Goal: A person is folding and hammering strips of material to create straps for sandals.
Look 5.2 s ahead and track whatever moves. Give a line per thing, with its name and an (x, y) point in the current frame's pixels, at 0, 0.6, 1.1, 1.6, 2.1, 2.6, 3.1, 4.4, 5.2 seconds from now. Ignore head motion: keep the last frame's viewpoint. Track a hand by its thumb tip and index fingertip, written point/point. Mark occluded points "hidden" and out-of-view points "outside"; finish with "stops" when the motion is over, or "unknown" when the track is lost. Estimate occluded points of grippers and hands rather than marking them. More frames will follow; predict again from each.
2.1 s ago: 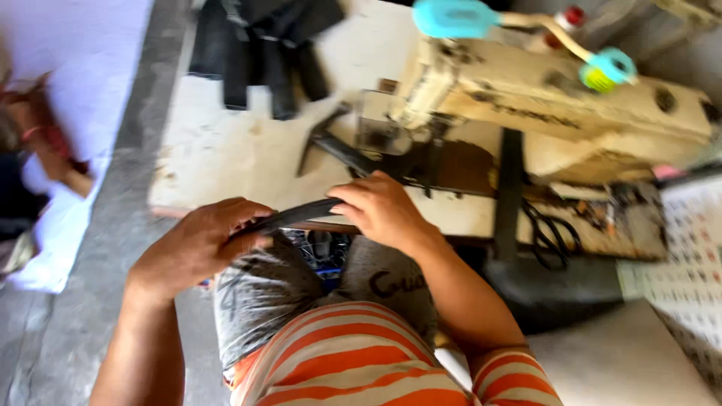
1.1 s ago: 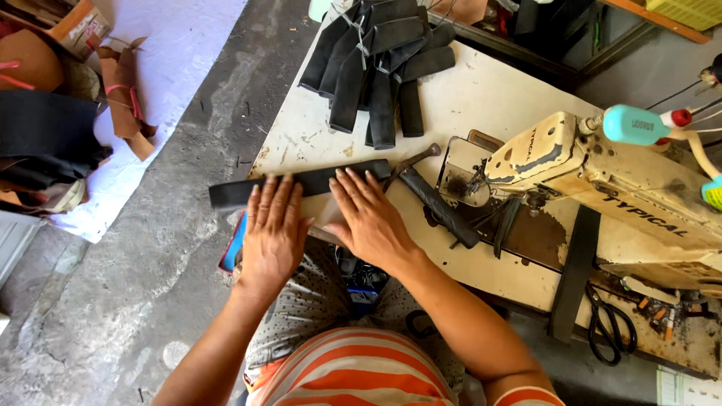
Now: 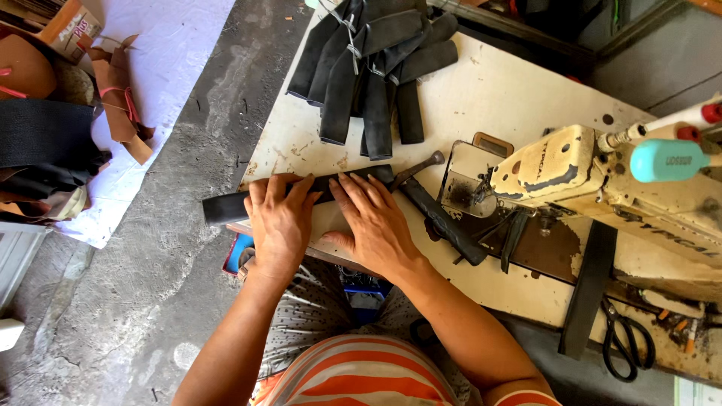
black folded leather strap: (300, 192) (302, 190) (303, 193) (303, 196) (303, 196) (302, 199) (306, 203) (303, 201) (303, 208)
left hand: (318, 195)/(310, 181) (318, 190)/(310, 183) (317, 189)/(311, 185) (316, 189)/(306, 188) (324, 185)/(313, 190) (322, 187)/(315, 189) (330, 197)/(324, 194) (312, 218)/(295, 204) (323, 239)/(307, 224)
right hand: (318, 237)/(330, 181) (323, 243)/(332, 182) (325, 247)/(333, 180) (326, 246)/(334, 186) (326, 244)/(337, 188) (324, 242)/(337, 186) (328, 247)/(338, 183) (317, 237)/(324, 180) (334, 221)/(311, 199)

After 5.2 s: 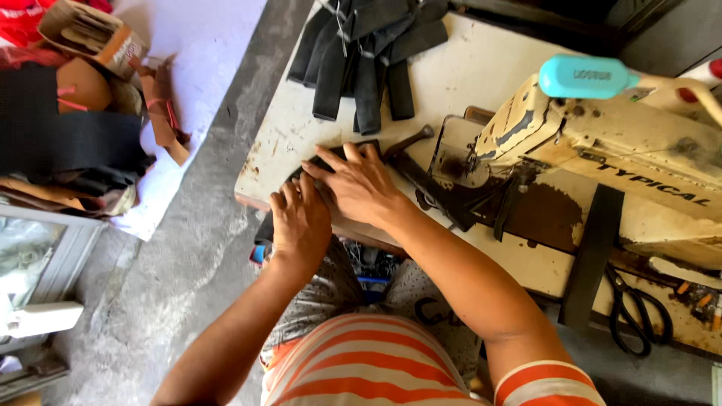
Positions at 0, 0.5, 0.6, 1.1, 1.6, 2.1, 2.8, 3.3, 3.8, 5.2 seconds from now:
black folded leather strap: (300, 177) (297, 182) (297, 188) (304, 223) (293, 236) (301, 221) (309, 199) (308, 195) (310, 196) (318, 211)
left hand: (319, 208)/(305, 193) (299, 227)/(300, 189) (285, 225)/(290, 192) (314, 240)/(316, 210) (296, 246)/(297, 234) (303, 236)/(304, 214) (306, 197)/(296, 197) (286, 214)/(303, 186) (277, 205)/(280, 181) (323, 204)/(316, 185)
right hand: (327, 187)/(306, 168) (306, 177)/(314, 166) (309, 181)/(315, 172) (280, 225)/(272, 211) (308, 252)/(295, 200) (319, 222)/(317, 220) (320, 212)/(311, 196) (313, 235)/(313, 191) (322, 243)/(309, 199) (316, 229)/(318, 229)

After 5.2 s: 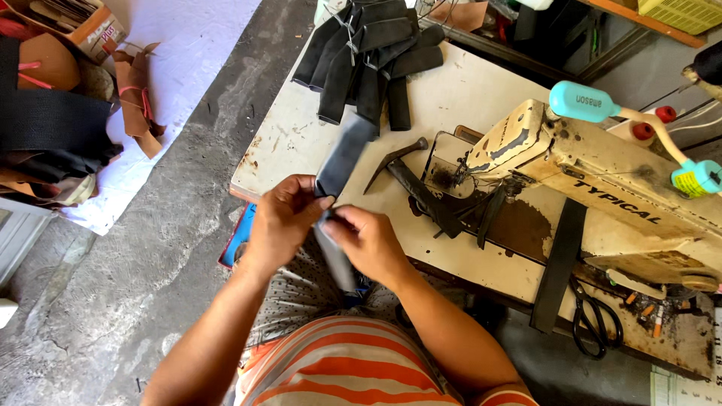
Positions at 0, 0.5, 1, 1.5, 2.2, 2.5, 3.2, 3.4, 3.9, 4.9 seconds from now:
black folded leather strap: (326, 206) (310, 171) (303, 171) (305, 172) (302, 173) (294, 172) (304, 188) (305, 191) (340, 212) (320, 212)
left hand: (330, 200)/(325, 182) (305, 184)/(310, 168) (294, 174)/(302, 164) (298, 172)/(299, 172) (296, 185)/(299, 172) (284, 190)/(288, 175) (298, 193)/(302, 181) (296, 201)/(304, 186) (315, 231)/(338, 195) (313, 224)/(313, 212)
right hand: (325, 223)/(325, 223) (331, 171)/(332, 154) (325, 201)/(320, 172) (311, 211)/(321, 168) (313, 206)/(316, 162) (301, 208)/(308, 163) (319, 194)/(313, 181) (327, 194)/(321, 195) (336, 224)/(331, 224) (341, 211)/(331, 204)

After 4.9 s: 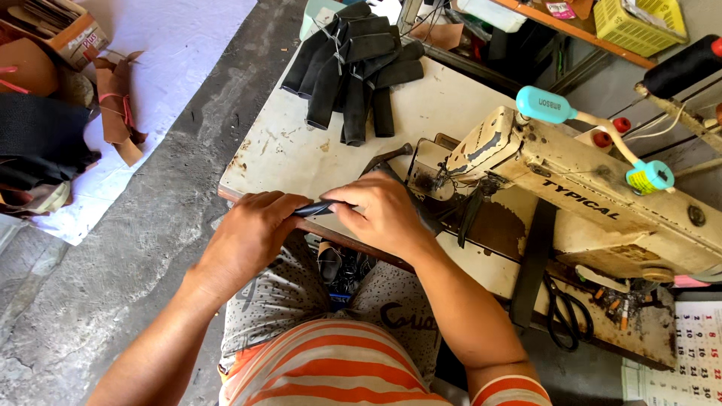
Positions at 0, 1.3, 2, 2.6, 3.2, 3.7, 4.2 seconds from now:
black folded leather strap: (312, 209) (312, 233) (309, 243) (305, 244) (289, 231) (297, 232) (298, 213)
left hand: (306, 220)/(305, 208) (281, 231)/(288, 227) (284, 241)/(299, 235) (289, 239)/(299, 236) (271, 229)/(283, 232) (292, 239)/(293, 227) (278, 210)/(281, 210)
right hand: (333, 208)/(323, 201) (370, 236)/(376, 231) (356, 261)/(338, 231) (348, 248)/(334, 227) (363, 246)/(347, 207) (316, 238)/(310, 233) (345, 220)/(343, 211)

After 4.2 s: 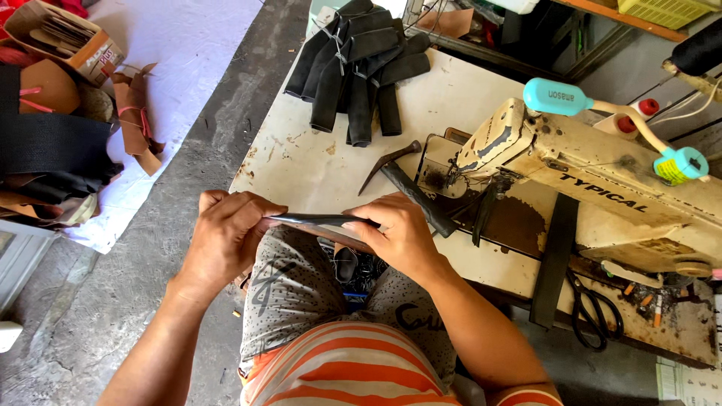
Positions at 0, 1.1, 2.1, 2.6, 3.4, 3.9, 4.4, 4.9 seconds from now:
black folded leather strap: (300, 220) (303, 224) (299, 193) stops
left hand: (280, 218)/(283, 217) (288, 223)/(289, 218) (293, 202)/(295, 189) (291, 198)/(294, 192) (297, 196)/(291, 191) (297, 197)/(292, 190) (296, 197)/(292, 192) (292, 190)/(289, 196)
right hand: (348, 224)/(346, 216) (347, 234)/(341, 218) (310, 250)/(321, 199) (309, 263)/(314, 193) (313, 263)/(307, 193) (317, 252)/(314, 190) (316, 248)/(315, 195) (316, 251)/(313, 198)

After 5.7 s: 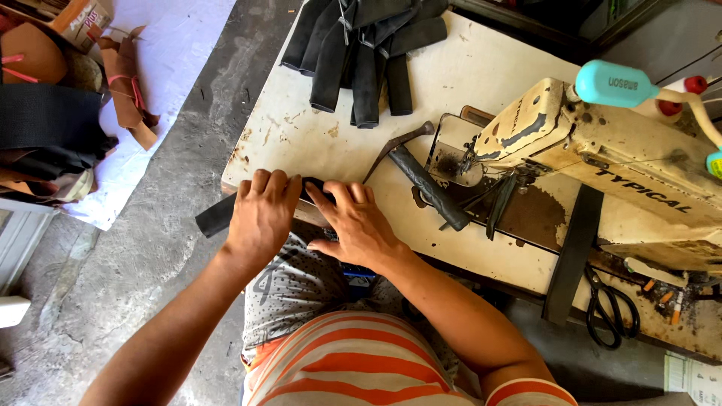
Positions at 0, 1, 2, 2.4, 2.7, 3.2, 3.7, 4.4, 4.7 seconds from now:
black folded leather strap: (296, 186) (295, 185) (285, 200) (298, 200) (296, 190) (282, 201) (276, 188) (264, 197) (297, 226)
left hand: (284, 193)/(292, 187) (279, 193)/(295, 183) (290, 207)/(286, 197) (303, 209)/(299, 185) (311, 194)/(305, 203) (290, 188)/(288, 215) (281, 178)/(284, 200) (271, 198)/(284, 196) (302, 228)/(312, 225)
right hand: (313, 244)/(309, 184) (311, 257)/(298, 189) (329, 170)/(315, 186) (313, 212)/(312, 212) (307, 203)/(304, 190) (324, 249)/(312, 248) (339, 234)/(335, 236) (327, 261)/(320, 238) (316, 216)/(326, 154)

